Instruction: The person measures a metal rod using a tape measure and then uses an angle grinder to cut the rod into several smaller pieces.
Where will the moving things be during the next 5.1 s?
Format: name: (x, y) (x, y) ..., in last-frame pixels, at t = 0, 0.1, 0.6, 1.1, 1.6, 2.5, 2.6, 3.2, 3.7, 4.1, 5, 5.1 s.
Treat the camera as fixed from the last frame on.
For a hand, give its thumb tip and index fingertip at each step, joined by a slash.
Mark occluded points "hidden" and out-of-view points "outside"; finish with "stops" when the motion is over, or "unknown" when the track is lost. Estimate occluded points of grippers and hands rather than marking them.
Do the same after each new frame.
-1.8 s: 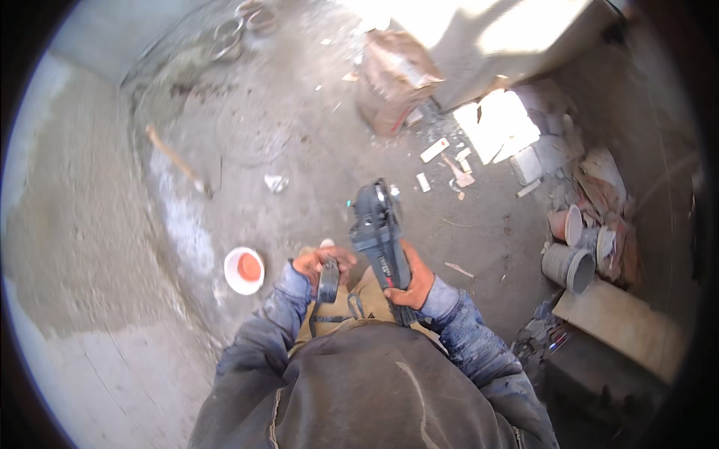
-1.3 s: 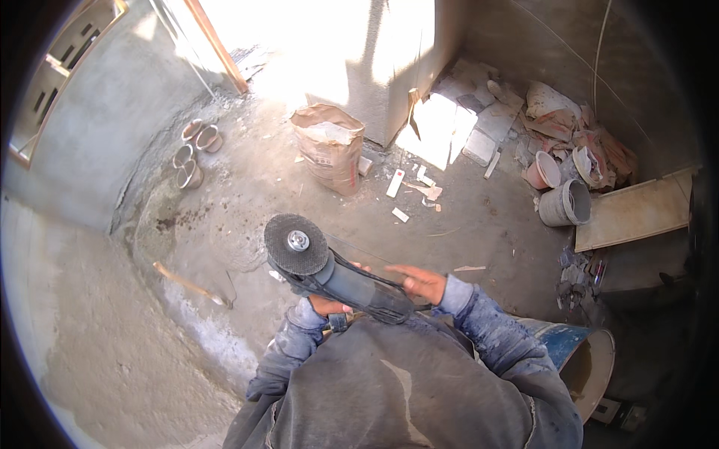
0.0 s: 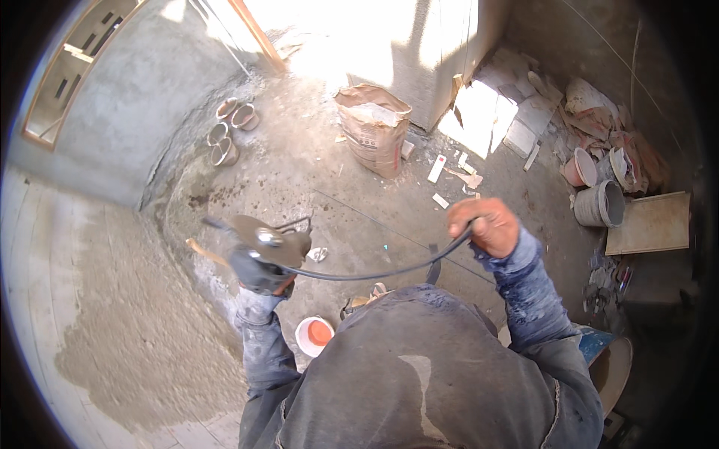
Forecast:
angle grinder with black cord: (265, 255) (301, 271) (256, 274) (183, 262) (270, 314) (233, 255) (238, 256) (315, 216) (294, 217) (315, 209) (351, 207) (353, 208)
round dark tape measure: hidden hidden (284, 311) (220, 286) hidden hidden hidden (307, 254) (289, 260) (287, 279) (348, 254) (350, 252)
left hand: (301, 266)/(295, 243) (315, 278)/(308, 258) (282, 287)/(270, 270) (209, 262)/(185, 256) (258, 336)/(261, 323) (228, 284)/(244, 247) (233, 278)/(253, 243) (310, 239)/(344, 216) (289, 234)/(305, 230) (298, 265)/(294, 266) (349, 245)/(350, 256) (352, 245)/(352, 255)
right hand: (480, 223)/(452, 232) (514, 176)/(481, 189) (526, 233)/(531, 231) (606, 245)/(597, 251) (690, 270)/(691, 263) (489, 251)/(473, 248) (474, 243)/(458, 240) (428, 158)/(423, 155) (489, 205)/(486, 211) (454, 208)/(457, 215) (452, 179)/(457, 185) (453, 180)/(457, 185)

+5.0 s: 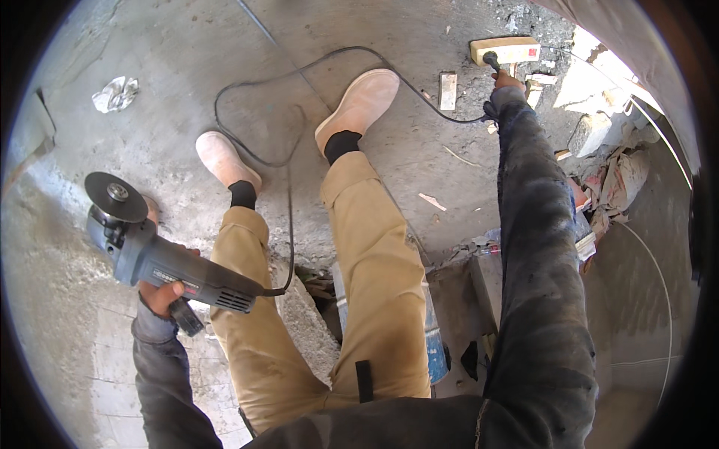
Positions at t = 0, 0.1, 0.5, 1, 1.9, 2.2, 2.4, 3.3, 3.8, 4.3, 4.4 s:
angle grinder with black cord: (171, 267) (175, 262) (178, 252) (183, 248) (386, 216) (558, 380) (564, 422) (433, 113) (442, 128) stops
round dark tape measure: (187, 318) (191, 316) (190, 310) (192, 307) (224, 333) (226, 306) (232, 310) (250, 295) (285, 269) (312, 298) (302, 297)
left hand: (180, 284)/(179, 244) (187, 283)/(185, 244) (188, 275)/(188, 237) (192, 272)/(195, 235) (248, 289)/(236, 260) (250, 275)/(247, 269) (242, 273)/(246, 274) (240, 258)/(245, 260) (262, 227)/(266, 230) (285, 304)/(286, 273) (280, 307)/(279, 285)
right hand: (499, 70)/(492, 78) (498, 72)/(491, 79) (491, 82)/(493, 81) (484, 75)/(489, 80) (399, 290)/(410, 235) (526, 386)/(542, 388) (548, 413)/(555, 421) (427, 142)/(448, 130) (299, 287)/(296, 249) (296, 319)/(314, 272) (287, 316)/(298, 271)

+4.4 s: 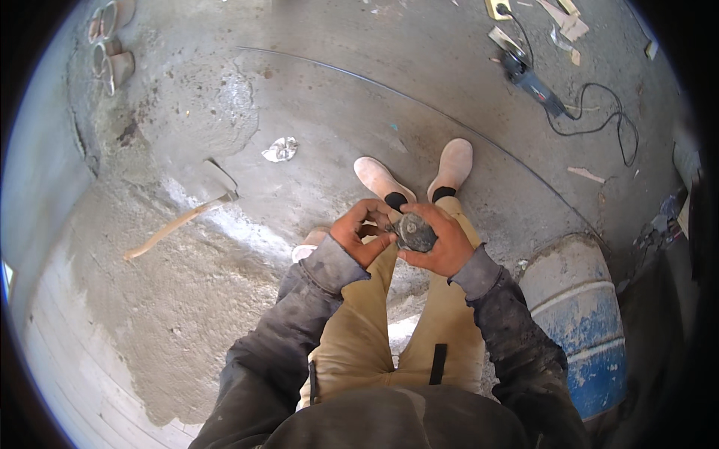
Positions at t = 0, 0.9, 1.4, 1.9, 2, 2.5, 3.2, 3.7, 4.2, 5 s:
round dark tape measure: (415, 232) (448, 210) (348, 89) (344, 84) (345, 83) (358, 75) (385, 90) (376, 99) (356, 111) (370, 119)
left hand: (392, 237)/(386, 212) (306, 203)/(302, 192) (345, 282)/(337, 257) (341, 280)/(333, 253) unknown
right hand: (405, 255)/(410, 210) (437, 213)/(439, 203) (338, 91)/(356, 91) (333, 85)/(353, 87) (335, 84)/(354, 86) (347, 78)/(362, 78) (368, 95)/(389, 84) (365, 103)/(385, 92) (348, 116)/(368, 107) (357, 125)/(376, 115)

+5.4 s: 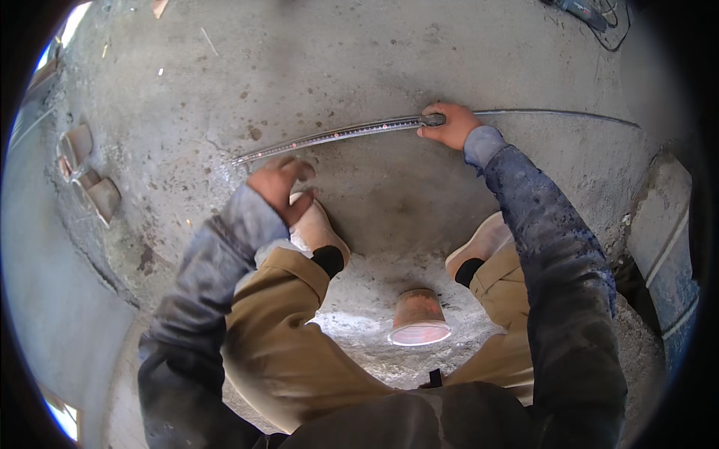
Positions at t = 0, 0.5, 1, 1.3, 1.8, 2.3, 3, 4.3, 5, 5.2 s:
round dark tape measure: (434, 119) (436, 115) (434, 116) (432, 118) (436, 114) (436, 122) (438, 122) (460, 193) (528, 182) (511, 166)
left hand: (311, 198)/(310, 180) (347, 142)/(343, 127) (345, 130)/(345, 123) (340, 124)/(342, 120) (344, 132)/(343, 121) (351, 135)/(346, 121) (361, 135)/(367, 116) (434, 182)/(446, 167) (253, 151)/(249, 148) (240, 155)/(239, 149)
right hand: (423, 136)/(428, 117) (424, 129)/(431, 116) (420, 128)/(434, 115) (421, 128)/(436, 116) (425, 118)/(444, 105) (425, 125)/(446, 111) (424, 127)/(443, 113) (457, 208)/(447, 172) (533, 177)/(529, 163) (516, 161)/(515, 153)

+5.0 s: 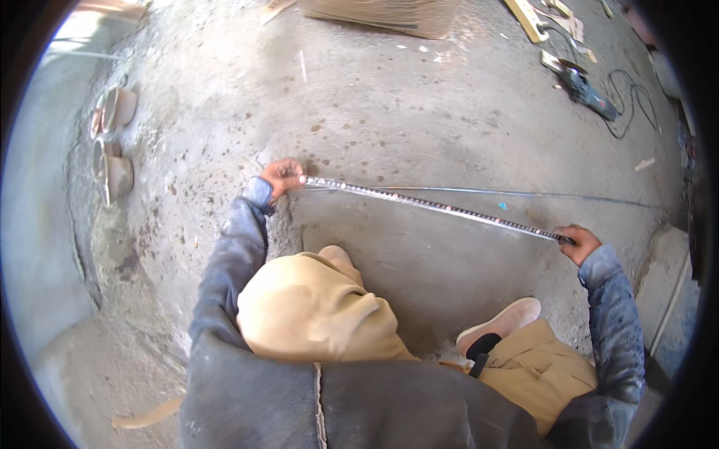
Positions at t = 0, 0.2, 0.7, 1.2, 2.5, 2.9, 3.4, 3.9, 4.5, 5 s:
round dark tape measure: (566, 239) (552, 228) (536, 215) (529, 216) (527, 196) (523, 194) (525, 195) (527, 195) (493, 218) (480, 227)
left hand: (304, 181)/(301, 178) (283, 186)/(284, 180) (310, 190)/(317, 194) (302, 189)/(307, 189) (392, 197)/(392, 189) (419, 197)/(423, 184) (433, 194)/(436, 185) (439, 190)/(435, 189) (452, 186)/(437, 187) (454, 185)/(440, 187)
right hand: (562, 247)/(558, 236) (549, 232)/(547, 227) (532, 217)/(532, 215) (530, 216)/(530, 215) (520, 200)/(532, 199) (519, 191)/(529, 185) (520, 196)/(529, 195) (521, 195)/(529, 191) (490, 222)/(502, 202) (476, 224)/(476, 209)

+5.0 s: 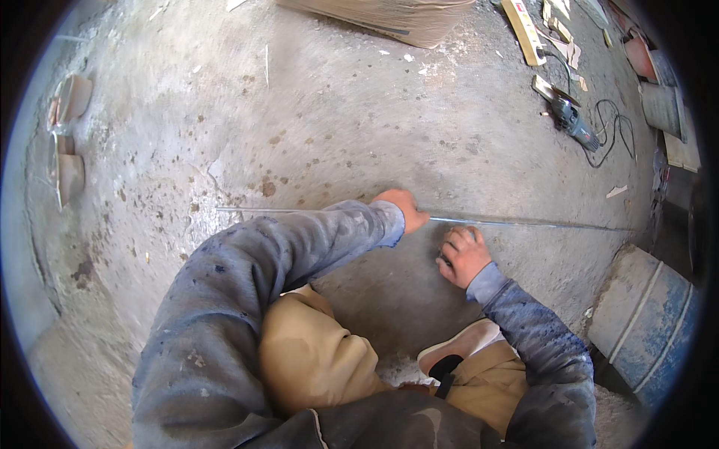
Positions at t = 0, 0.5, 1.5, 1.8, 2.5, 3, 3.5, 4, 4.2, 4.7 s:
round dark tape measure: (447, 258) hidden hidden hidden hidden hidden (430, 235) (428, 238) (426, 235) (381, 190)
long thin metal rod: (438, 219) (301, 224) (432, 218) (432, 216) (438, 219) (434, 217) (426, 195) (418, 175) stops
small white marking chip: hidden hidden (424, 225) (418, 219) (413, 222) (416, 221) (404, 249) hidden hidden hidden
left hand: (424, 216)/(407, 214) (423, 232)/(413, 229) (415, 215)/(407, 217) (410, 217)/(405, 219) (407, 219)/(406, 220) (408, 219)/(404, 221) (409, 196)/(409, 193) (399, 178)/(401, 170) (396, 179)/(393, 170) (391, 175)/(386, 168)
right hand: (443, 257)/(445, 242) (341, 99)/(341, 90) (426, 231)/(428, 227) (420, 226)/(424, 222) (415, 228)/(418, 228) (420, 226)/(423, 226) (403, 251)/(409, 246) (419, 250)/(445, 226) (414, 245)/(441, 219) (369, 200)/(405, 181)

